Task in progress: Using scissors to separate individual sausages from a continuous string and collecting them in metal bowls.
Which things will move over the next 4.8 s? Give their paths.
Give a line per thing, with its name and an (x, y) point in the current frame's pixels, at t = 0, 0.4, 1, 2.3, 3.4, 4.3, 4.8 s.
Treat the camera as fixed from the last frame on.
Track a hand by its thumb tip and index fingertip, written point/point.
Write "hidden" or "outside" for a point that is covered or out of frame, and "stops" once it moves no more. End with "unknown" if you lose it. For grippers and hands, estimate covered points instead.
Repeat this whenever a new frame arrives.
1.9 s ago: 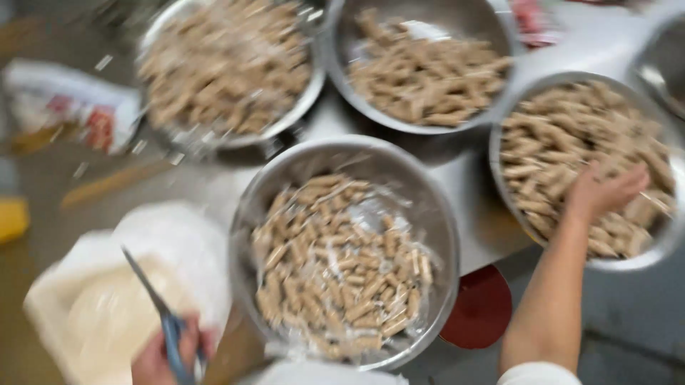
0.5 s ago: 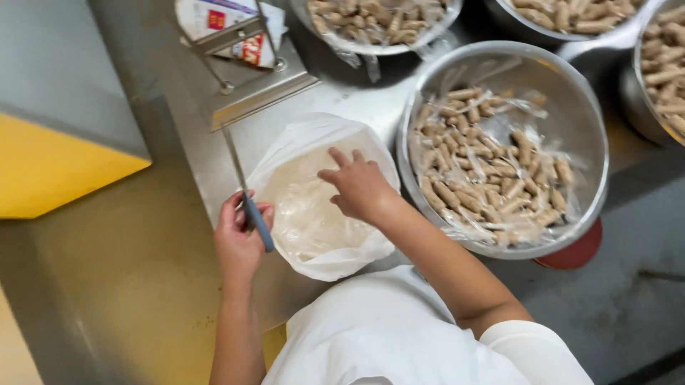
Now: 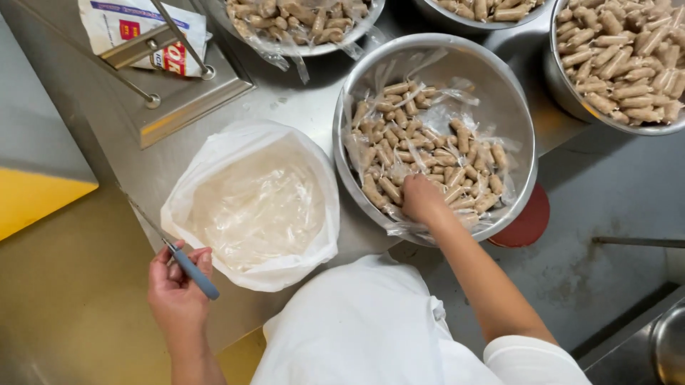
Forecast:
blue-handled scissors: (175, 251) (211, 248) (255, 233) (330, 243) (281, 279) (277, 285) (281, 285)
bunch of wrapped sausages: hidden hidden (418, 150) (442, 119) (300, 194) (296, 204) (294, 205)
left hand: (205, 258)/(181, 244) (238, 252)/(214, 239) (278, 242)/(255, 225) (351, 255)/(339, 238) (294, 299)/(295, 294) (288, 310)/(290, 304) (293, 312)/(287, 304)
right hand: (409, 203)/(407, 196) (398, 200)/(394, 188) (429, 167)/(422, 139) (425, 134)/(435, 111) (307, 218)/(298, 200) (310, 223)/(298, 208) (312, 216)/(300, 205)

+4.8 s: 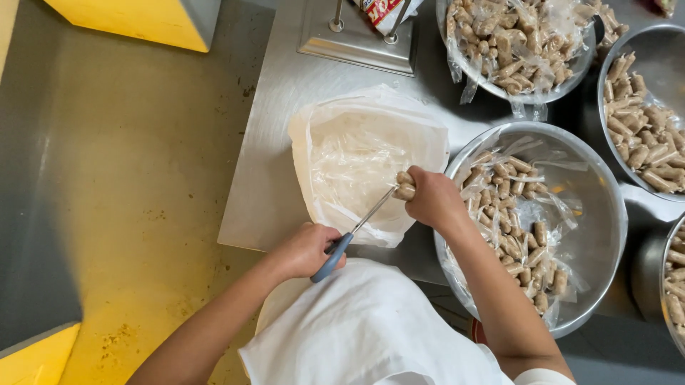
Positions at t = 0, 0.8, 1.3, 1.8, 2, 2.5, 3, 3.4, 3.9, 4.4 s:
blue-handled scissors: (349, 236) (354, 226) (396, 231) (392, 232) (394, 228) (390, 226) (381, 227) (370, 223) (384, 214) (467, 230)
bunch of wrapped sausages: (407, 185) (449, 148) (450, 143) (450, 148) (444, 152) (440, 157) (438, 161) (440, 167) (624, 276) hidden
left hand: (345, 264)/(339, 254) (359, 254)/(365, 250) (405, 250)/(404, 261) (401, 252)/(397, 263) (404, 248)/(404, 257) (399, 247)/(399, 257) (391, 243)/(392, 253) (378, 237)/(379, 249) (389, 226)/(388, 235) (473, 242)/(472, 251)
right hand: (416, 205)/(410, 190) (418, 159)/(430, 145) (446, 136)/(441, 122) (446, 141)/(443, 128) (441, 144)/(436, 133) (436, 147)/(433, 137) (431, 152)/(431, 143) (431, 159)/(435, 149) (633, 272)/(633, 269) (590, 232)/(596, 220)

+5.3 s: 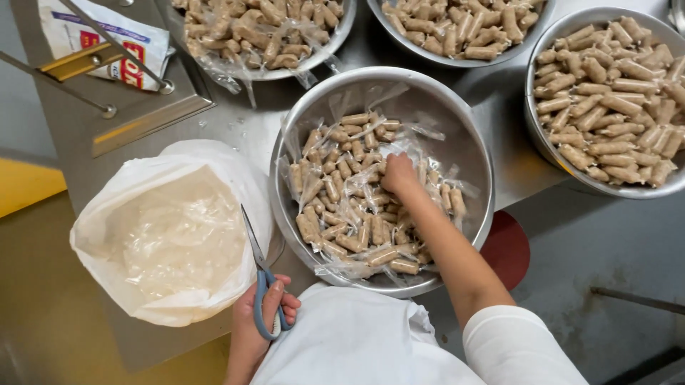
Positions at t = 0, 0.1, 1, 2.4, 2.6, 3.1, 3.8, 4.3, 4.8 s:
blue-handled scissors: (263, 274) (256, 277) (268, 273) (303, 263) (252, 279) (211, 338) (173, 319) (167, 315) (171, 312)
bunch of wrapped sausages: hidden hidden (373, 199) (361, 173) (364, 176) (334, 171) (194, 223) (197, 228) (211, 222)
left hand: (279, 280)/(289, 284) (272, 284)/(283, 287) (287, 280)/(293, 282) (322, 283)/(311, 259) (278, 296)/(267, 277) (219, 376)/(229, 333) (186, 344)/(189, 338) (175, 342)/(178, 336) (183, 336)/(189, 335)
right hand: (388, 180)/(391, 165) (389, 182)/(391, 168) (382, 213)/(372, 192) (362, 185)/(356, 162) (364, 195)/(358, 166) (318, 201)/(320, 168) (202, 227)/(173, 208) (206, 231)/(179, 213) (223, 224)/(203, 210)

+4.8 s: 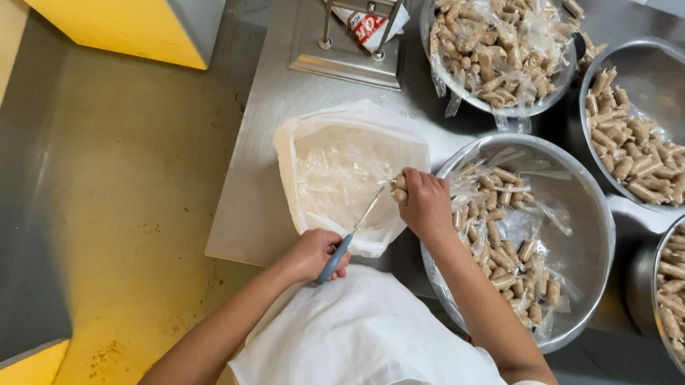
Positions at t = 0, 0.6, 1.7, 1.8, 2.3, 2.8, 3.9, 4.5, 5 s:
blue-handled scissors: (349, 237) (350, 241) (387, 260) (389, 254) (389, 249) (384, 245) (381, 244) (367, 239) (369, 241)
bunch of wrapped sausages: (400, 187) (397, 188) (457, 164) (453, 162) (438, 173) (428, 175) (431, 173) (425, 178) (427, 183)
left hand: (353, 262)/(349, 264) (356, 264)/(355, 269) (387, 283)/(390, 298) (392, 281)/(390, 293) (392, 276)/(394, 287) (391, 266)/(389, 277) (390, 265)/(387, 274) (376, 257)/(377, 266) (375, 266)/(378, 273)
right hand: (405, 194)/(405, 175) (405, 187)/(400, 173) (457, 161)/(464, 146) (456, 157)/(454, 145) (425, 174)/(446, 157) (414, 172)/(427, 152) (432, 164)/(428, 163) (427, 169)/(427, 167) (414, 169)/(423, 179)

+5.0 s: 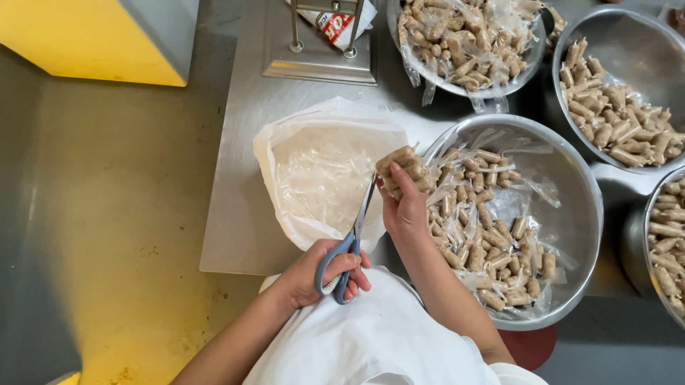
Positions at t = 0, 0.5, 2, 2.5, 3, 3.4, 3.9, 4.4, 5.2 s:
blue-handled scissors: (354, 235) (339, 226) (425, 229) (433, 234) (448, 236) (444, 241) (502, 232) (477, 239) (476, 243)
bunch of wrapped sausages: (405, 172) (448, 181) hidden hidden hidden hidden hidden hidden hidden
bunch of wrapped sausages: hidden hidden hidden hidden hidden (539, 243) (490, 244) (508, 226) (580, 211)
left hand: (362, 259)/(367, 266) (345, 236)/(350, 245) (434, 238)/(434, 248) (445, 246)/(443, 255) (460, 250)/(458, 259) (460, 250)/(454, 257) (502, 250)/(504, 226) (488, 261)/(481, 236) (486, 267)/(479, 245)
right hand: (390, 160)/(401, 168) (445, 174)/(446, 168) (490, 217)/(495, 211) (488, 259)/(504, 250) (494, 273)/(496, 253) (549, 235)/(532, 229) (475, 260)/(477, 223) (499, 238)/(513, 225) (567, 208)/(570, 195)

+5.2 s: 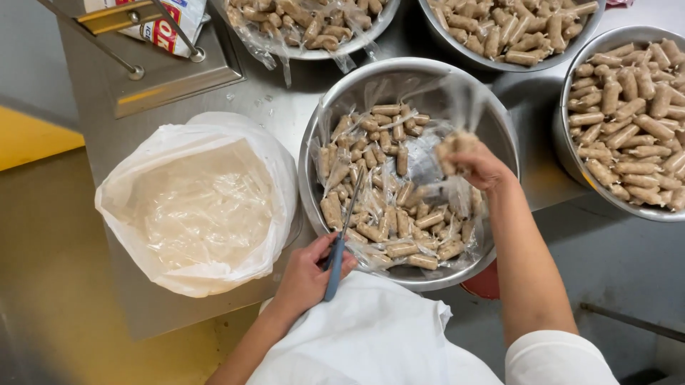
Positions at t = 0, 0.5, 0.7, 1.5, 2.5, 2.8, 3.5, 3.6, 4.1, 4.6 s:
blue-handled scissors: (341, 238) (272, 263) (237, 280) (196, 295) (175, 294) (125, 313) (167, 288) (171, 284) (182, 289) (181, 294)
bunch of wrapped sausages: (457, 153) (338, 182) (289, 199) (227, 210) (219, 233) (144, 206) (210, 171) (208, 170) (208, 171) (211, 176)
left hand: (355, 263)/(348, 238) (270, 294)/(259, 299) (239, 311)/(234, 299) (198, 326)/(197, 321) (181, 317)/(188, 318) (128, 344)/(159, 337) (177, 313)/(196, 318) (180, 308)/(197, 315) (190, 317)/(206, 318) (190, 322)/(207, 325)
right hand: (442, 155)/(444, 139) (325, 206)/(324, 176) (289, 228)/(277, 185) (232, 240)/(222, 208) (239, 244)/(219, 228) (140, 220)/(153, 206) (194, 165)/(203, 159) (189, 161)/(205, 154) (189, 166)/(205, 155) (195, 172)/(208, 158)

